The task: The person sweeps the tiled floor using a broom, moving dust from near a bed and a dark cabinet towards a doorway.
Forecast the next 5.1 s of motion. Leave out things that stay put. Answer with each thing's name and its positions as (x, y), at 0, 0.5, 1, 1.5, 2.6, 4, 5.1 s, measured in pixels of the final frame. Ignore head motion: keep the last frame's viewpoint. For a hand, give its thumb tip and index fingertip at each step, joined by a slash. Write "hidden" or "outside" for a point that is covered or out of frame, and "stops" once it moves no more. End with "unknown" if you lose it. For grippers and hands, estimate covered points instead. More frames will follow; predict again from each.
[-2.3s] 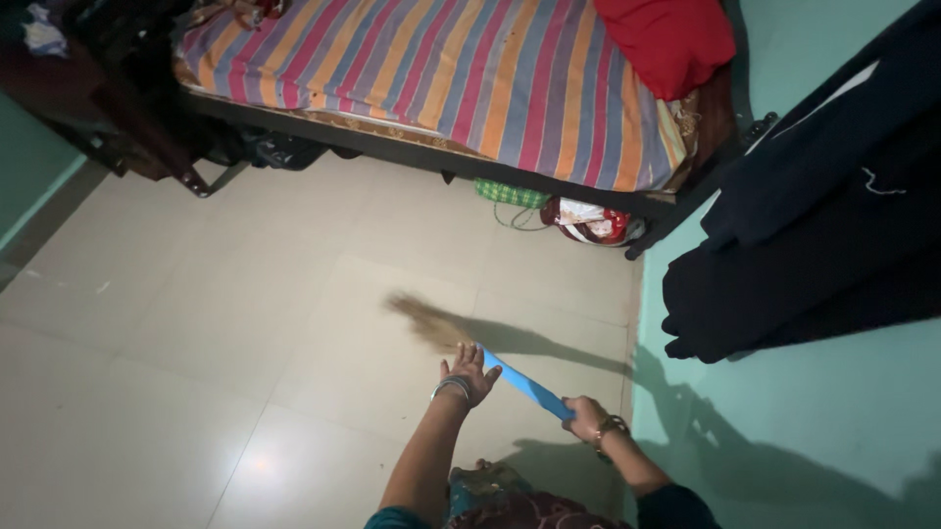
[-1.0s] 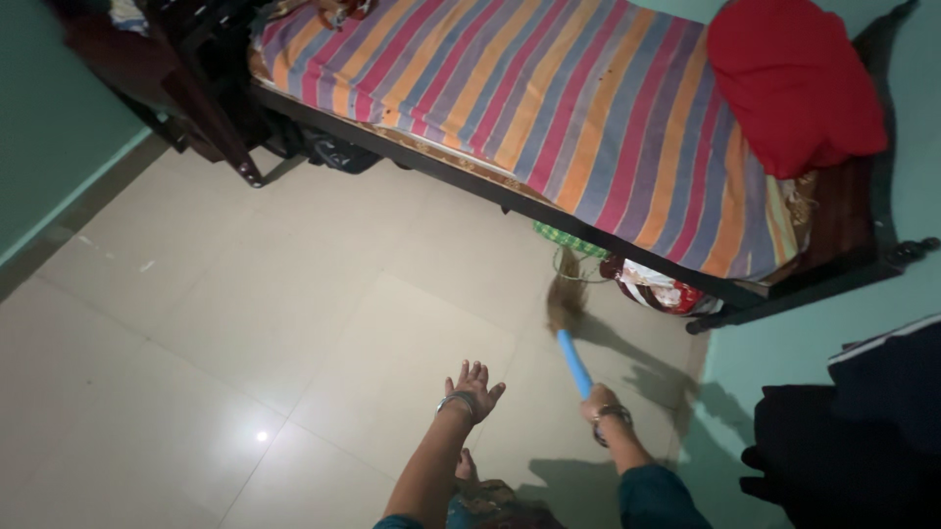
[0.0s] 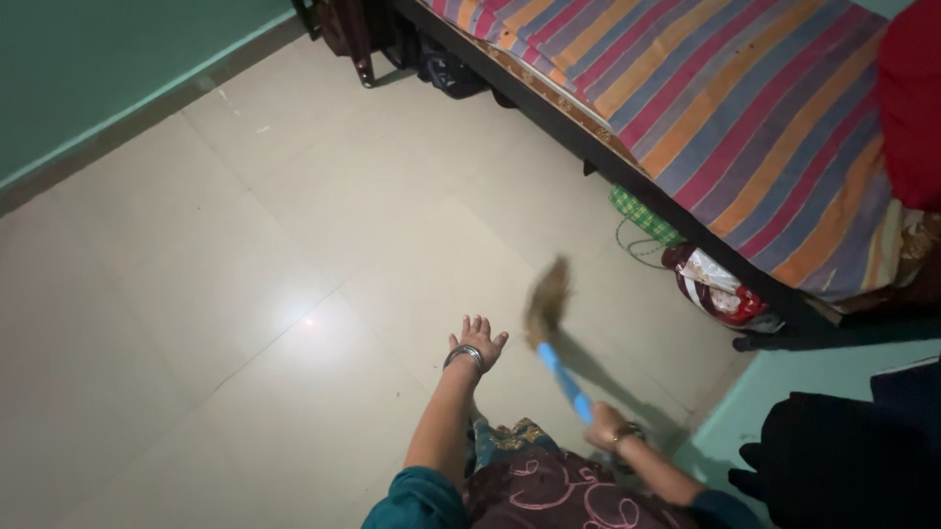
grass broom with blue handle: (547, 353) (541, 283) (480, 301) (565, 248) (565, 196) (511, 91) (517, 82)
left hand: (506, 334)/(485, 317) (503, 326)/(482, 309) (494, 314)/(473, 298) (496, 292)/(471, 267) (490, 210)/(467, 200) (508, 130)/(485, 123) (458, 109)/(438, 108)
right hand: (590, 428)/(595, 418) (600, 386)/(597, 364) (536, 365)/(537, 357) (589, 331)/(593, 315) (573, 249)/(575, 252) (570, 165)/(568, 159) (532, 130)/(533, 132)

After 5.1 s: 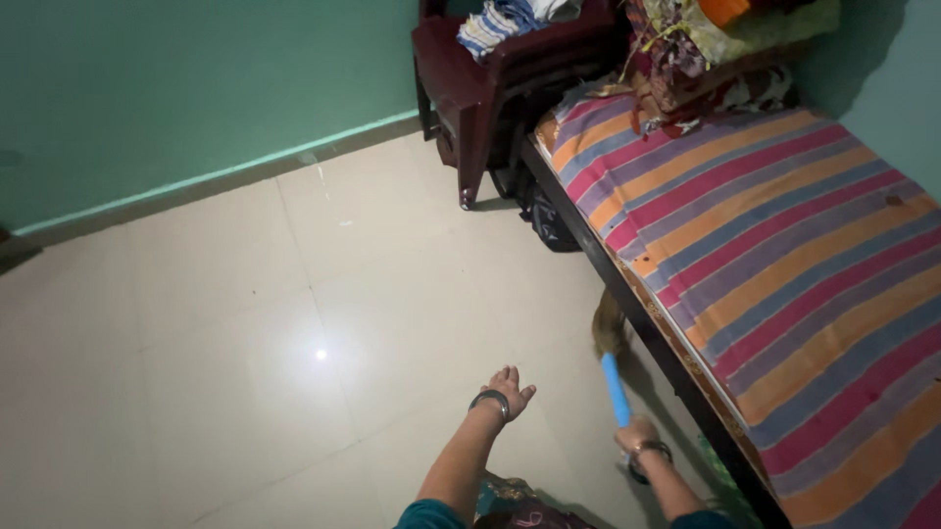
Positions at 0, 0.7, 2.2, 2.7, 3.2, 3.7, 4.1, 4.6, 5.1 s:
grass broom with blue handle: (609, 363) (557, 313) (432, 246) (488, 291) (455, 231) (394, 264) (462, 216) (417, 230) (434, 233)
left hand: (533, 388)/(512, 366) (515, 358)/(493, 341) (499, 288)/(475, 284) (494, 284)/(473, 282) (479, 274)/(459, 273) (469, 274)/(457, 274) (471, 260)/(454, 261) (460, 256)/(441, 257) (457, 242)/(440, 245)
right hand: (616, 430)/(615, 429) (574, 385)/(574, 378) (528, 299)/(521, 290) (540, 343)/(542, 335) (530, 300)/(523, 283) (472, 295)/(474, 296) (508, 271)/(507, 266) (479, 266)/(476, 264) (481, 263)/(481, 262)

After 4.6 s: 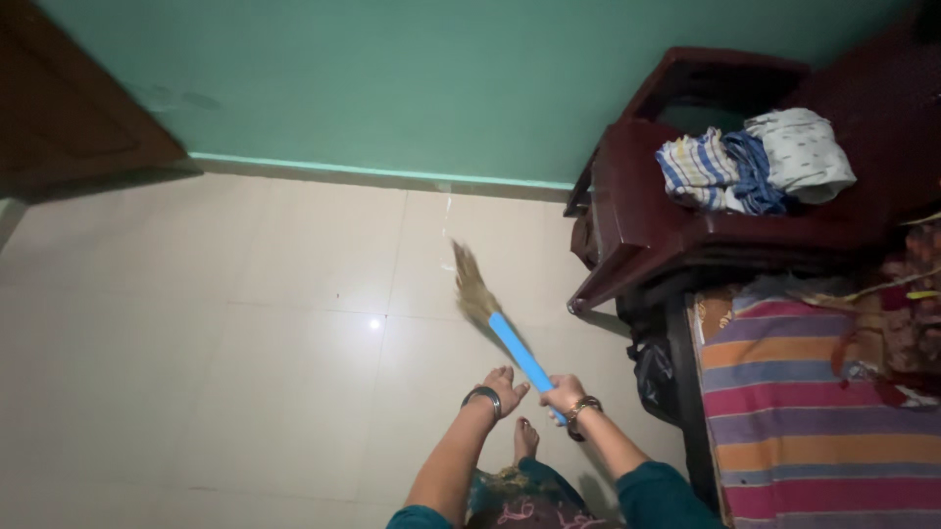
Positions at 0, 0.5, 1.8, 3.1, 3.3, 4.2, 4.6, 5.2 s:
grass broom with blue handle: (500, 325) (516, 334) (554, 307) (504, 272) (480, 295) (434, 300) (391, 279) (351, 299)
left hand: (528, 386)/(509, 367) (534, 369)/(515, 353) (534, 354)/(516, 340) (528, 326)/(532, 334) (511, 322)/(514, 331) (438, 353)/(439, 356) (404, 343)/(406, 345) (382, 353)/(382, 356)
right hand: (542, 404)/(541, 397) (545, 398)/(547, 395) (566, 371)/(566, 365) (522, 334)/(517, 343) (505, 322)/(498, 337) (486, 343)/(491, 327) (493, 308)/(494, 295) (477, 293)/(476, 279)

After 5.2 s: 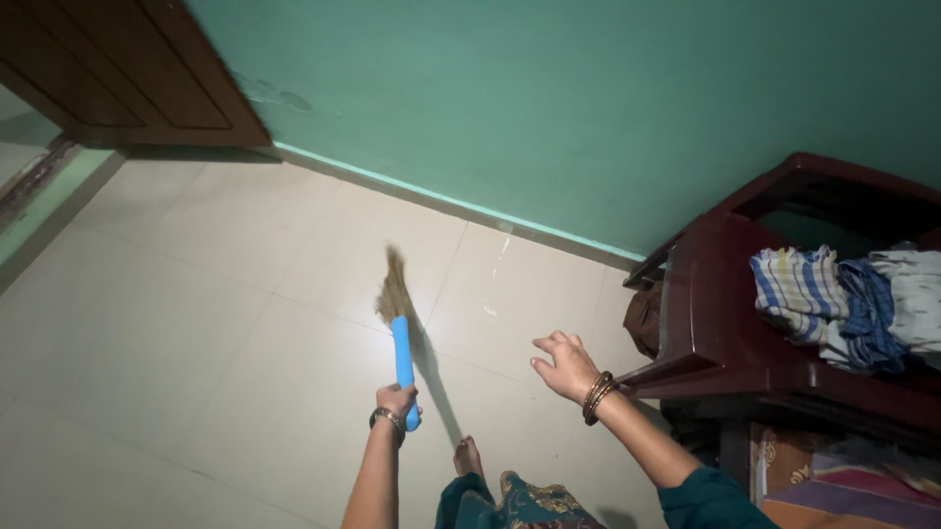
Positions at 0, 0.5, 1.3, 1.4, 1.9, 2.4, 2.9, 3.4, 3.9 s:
grass broom with blue handle: (400, 326) (477, 363) (461, 373) (435, 370) (478, 316) (404, 328) (481, 349) (413, 310) (484, 354)
left hand: (417, 389)/(416, 392) (457, 425)/(460, 425) (442, 437)/(445, 437) (422, 436)/(425, 437) (451, 401)/(452, 396) (408, 398)/(410, 401) (461, 409)/(462, 412) (418, 385)/(418, 387) (463, 409)/(464, 413)
right hand: (534, 361)/(535, 344) (537, 315)/(537, 294) (534, 303)/(535, 282) (534, 303)/(535, 282) (534, 301)/(538, 276) (535, 304)/(539, 280) (537, 310)/(542, 288) (560, 309)/(565, 290) (564, 302)/(571, 282)

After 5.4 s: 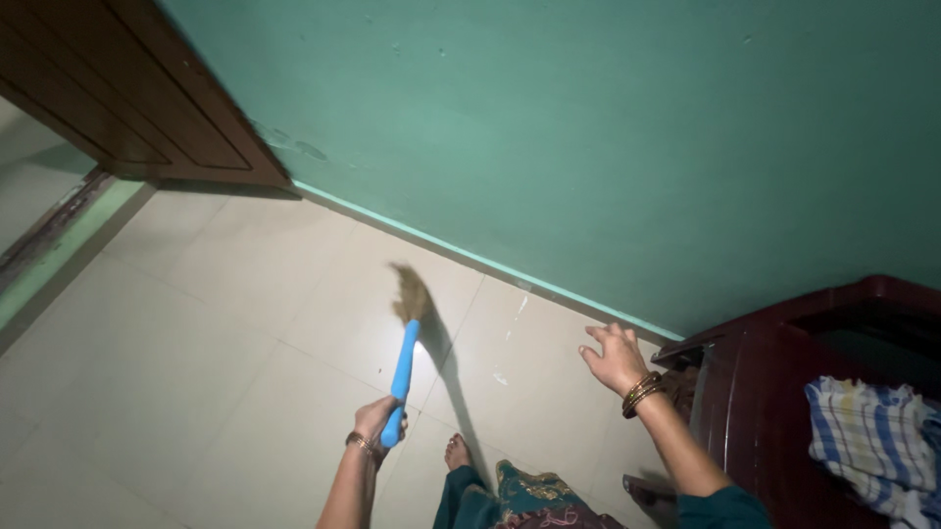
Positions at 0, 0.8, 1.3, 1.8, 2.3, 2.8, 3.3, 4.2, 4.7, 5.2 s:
grass broom with blue handle: (412, 331) (371, 326) (409, 358) (276, 280) (316, 266) (303, 195) (333, 255) (447, 343) (342, 290) (431, 350)
left hand: (400, 402)/(404, 406) (374, 387)/(377, 391) (378, 410)/(381, 415) (301, 334)/(304, 335) (324, 296)/(328, 302) (368, 245)/(374, 249) (413, 251)/(415, 251) (444, 300)/(447, 300) (435, 291)/(435, 294) (439, 313)/(442, 319)
right hand: (583, 349)/(590, 328) (538, 330)/(542, 311) (498, 314)/(504, 294) (441, 284)/(447, 266) (400, 219)/(401, 205) (368, 225)/(382, 241) (418, 249)/(406, 236) (501, 242)/(481, 267) (427, 224)/(396, 234) (464, 260)/(455, 284)

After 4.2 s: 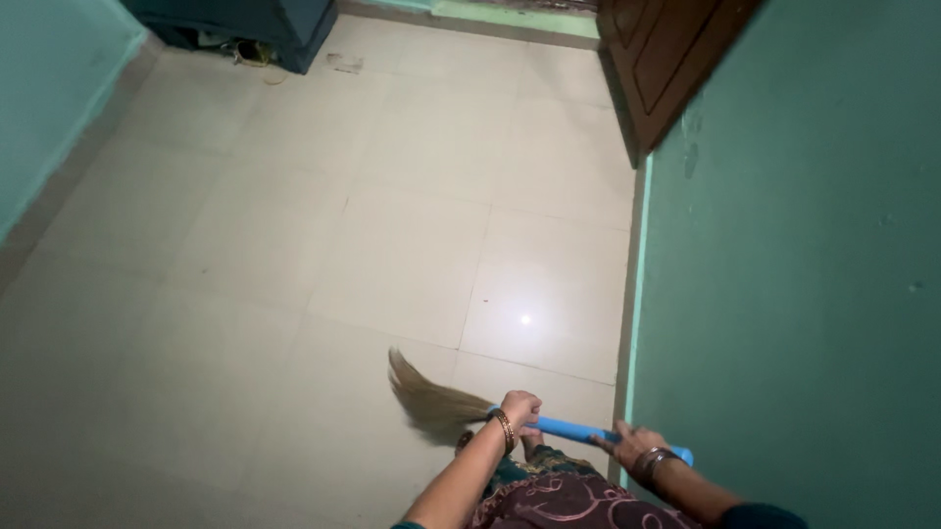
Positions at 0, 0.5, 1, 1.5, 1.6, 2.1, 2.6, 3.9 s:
grass broom with blue handle: (497, 413) (525, 292) (486, 397) (449, 293) (408, 349) (475, 339) (333, 437) (359, 354)
left hand: (542, 400)/(543, 403) (549, 389)/(547, 388) (527, 397)/(522, 399) (483, 376)/(475, 376) (473, 381)/(464, 382) (457, 399)/(457, 396) (446, 403)/(451, 409) (388, 391)/(392, 388)
right hand: (632, 460)/(592, 437) (624, 364)/(601, 331) (595, 416)/(563, 408) (561, 374)/(527, 346) (548, 413)/(512, 391) (557, 366)/(546, 362) (474, 438)/(459, 433) (427, 369)/(437, 366)

